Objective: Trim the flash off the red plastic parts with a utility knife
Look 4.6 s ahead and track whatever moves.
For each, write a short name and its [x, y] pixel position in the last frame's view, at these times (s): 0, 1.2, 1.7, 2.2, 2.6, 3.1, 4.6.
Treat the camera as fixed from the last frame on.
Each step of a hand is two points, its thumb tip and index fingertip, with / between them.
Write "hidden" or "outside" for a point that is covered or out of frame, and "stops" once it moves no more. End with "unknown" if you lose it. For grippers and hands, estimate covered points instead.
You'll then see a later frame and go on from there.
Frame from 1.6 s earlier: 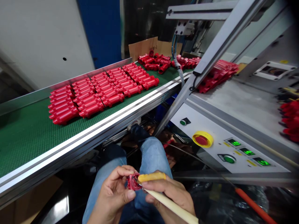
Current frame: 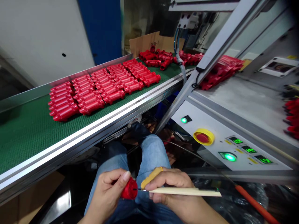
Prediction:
red plastic tube part: [129, 189] [126, 188] [128, 189] [129, 189] [125, 181] [128, 177] [127, 171]
cream utility knife: [182, 192] [167, 183] [165, 177] [168, 212] [194, 216] [166, 175] [159, 203]
left hand: [131, 171]/[132, 191] [125, 171]/[132, 184] [128, 172]/[131, 187] [132, 169]/[133, 192] [126, 163]/[131, 182] [122, 165]/[131, 172] [124, 162]/[121, 153]
right hand: [150, 198]/[146, 191] [150, 180]/[146, 185] [147, 176]/[144, 184] [143, 195]/[135, 195] [142, 208]/[139, 212] [135, 181]/[141, 190] [145, 198]/[141, 195]

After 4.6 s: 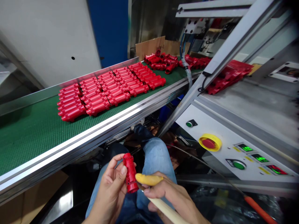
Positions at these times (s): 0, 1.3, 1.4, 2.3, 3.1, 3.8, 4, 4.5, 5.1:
red plastic tube part: [130, 174] [131, 176] [131, 176] [133, 183] [133, 182] [128, 175] [128, 175] [127, 176] [129, 173]
cream utility knife: [164, 210] [170, 211] [170, 211] [160, 220] [194, 203] [164, 208] [165, 208] [165, 205] [180, 203]
left hand: [128, 165]/[125, 155] [128, 165]/[128, 157] [128, 165]/[127, 157] [134, 167]/[144, 167] [134, 165]/[145, 167] [135, 176]/[121, 170] [134, 175]/[121, 170] [132, 177]/[122, 174] [128, 169]/[123, 166]
right hand: [149, 204]/[145, 200] [150, 206]/[147, 198] [150, 205]/[148, 199] outside/[139, 214] [164, 196]/[160, 190] [157, 202]/[148, 192] [157, 201]/[148, 192] [153, 196]/[152, 190] [156, 191]/[154, 184]

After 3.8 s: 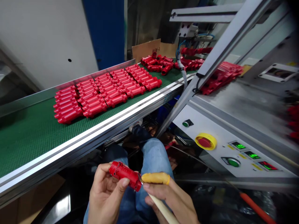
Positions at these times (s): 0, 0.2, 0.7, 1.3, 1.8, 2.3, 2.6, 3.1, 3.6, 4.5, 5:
cream utility knife: [161, 207] [162, 207] [162, 204] [176, 202] [173, 205] [182, 197] [188, 192] [169, 204] [165, 207] [165, 206] [173, 201]
left hand: [132, 176]/[119, 171] [131, 175]/[118, 171] [129, 177]/[120, 175] [126, 170]/[121, 167] [127, 172]/[121, 168] [127, 167]/[121, 162] [126, 168]/[121, 162] [125, 171]/[118, 164] [126, 173]/[118, 167] [123, 174]/[116, 169] [127, 169]/[122, 166]
right hand: [155, 201]/[145, 191] [154, 200]/[145, 191] [151, 195]/[149, 189] [154, 190]/[151, 183] [153, 195]/[149, 187] unknown

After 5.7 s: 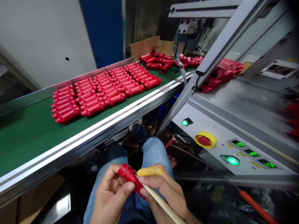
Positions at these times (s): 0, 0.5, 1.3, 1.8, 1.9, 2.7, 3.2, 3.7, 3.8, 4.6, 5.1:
red plastic tube part: [132, 180] [133, 181] [135, 184] [136, 185] [136, 185] [134, 183] [134, 185] [134, 183] [133, 182] [138, 178] [137, 181]
cream utility knife: [161, 202] [161, 201] [183, 195] [183, 194] [183, 195] [179, 200] [171, 202] [173, 199] [184, 196] [175, 201] [172, 205]
left hand: [133, 180]/[128, 177] [135, 181]/[130, 178] [135, 182]/[129, 177] [136, 183]/[130, 178] [136, 182]/[130, 177] [133, 180]/[128, 176] [135, 182]/[129, 178] [133, 183]/[128, 177] [133, 181]/[127, 176] [132, 179]/[133, 169] [136, 182]/[132, 174]
right hand: [145, 189]/[140, 183] [145, 186]/[140, 182] [147, 179]/[144, 178] [147, 178]/[144, 179] [146, 179]/[144, 179] [148, 185]/[146, 178] [146, 189]/[142, 180] [146, 186]/[143, 179] [148, 183]/[144, 178] [150, 191]/[146, 181] [148, 192]/[143, 185]

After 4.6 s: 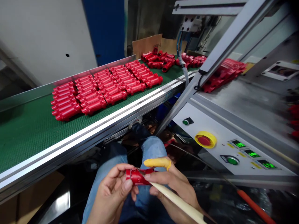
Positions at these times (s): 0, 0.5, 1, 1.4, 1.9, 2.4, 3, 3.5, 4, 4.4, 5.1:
red plastic tube part: [140, 177] [138, 180] [138, 181] [138, 182] [135, 181] [145, 186] [145, 187] [132, 182] [127, 175] stops
cream utility knife: [177, 200] [173, 204] [170, 205] [172, 207] [162, 207] [193, 193] [194, 199] [168, 183] [178, 203] [170, 207] [162, 205]
left hand: [134, 177]/[134, 168] [137, 180]/[133, 172] [137, 181]/[134, 174] [137, 182]/[134, 175] [137, 182]/[134, 176] [133, 179]/[133, 177] [133, 183]/[134, 173] [142, 195]/[135, 174] [135, 181]/[130, 169] [134, 180]/[130, 169] [137, 178]/[130, 169]
right hand: [152, 190]/[147, 180] [149, 191]/[145, 184] [148, 190]/[145, 185] [149, 195]/[146, 186] [146, 193]/[142, 186] [161, 181]/[156, 177] [160, 179]/[156, 174] [148, 179]/[150, 191] [157, 191]/[151, 179] [153, 197]/[145, 187] [151, 190]/[146, 183]

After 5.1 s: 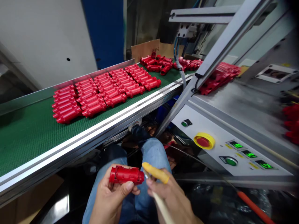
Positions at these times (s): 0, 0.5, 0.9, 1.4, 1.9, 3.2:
red plastic tube part: [127, 175] [129, 177] [130, 181] [131, 171] [130, 167] [125, 166]
cream utility knife: [161, 205] [196, 179] [173, 163] [179, 167] [188, 168] [176, 168]
left hand: [136, 179]/[130, 171] [135, 180]/[132, 168] [127, 167]/[137, 176] [127, 158]/[135, 179] [130, 169]/[130, 157] [127, 170]/[124, 159]
right hand: [151, 191]/[145, 184] [161, 162]/[158, 162] [143, 167]/[143, 173] [147, 168]/[147, 173] [153, 163]/[149, 160] [146, 170]/[146, 178]

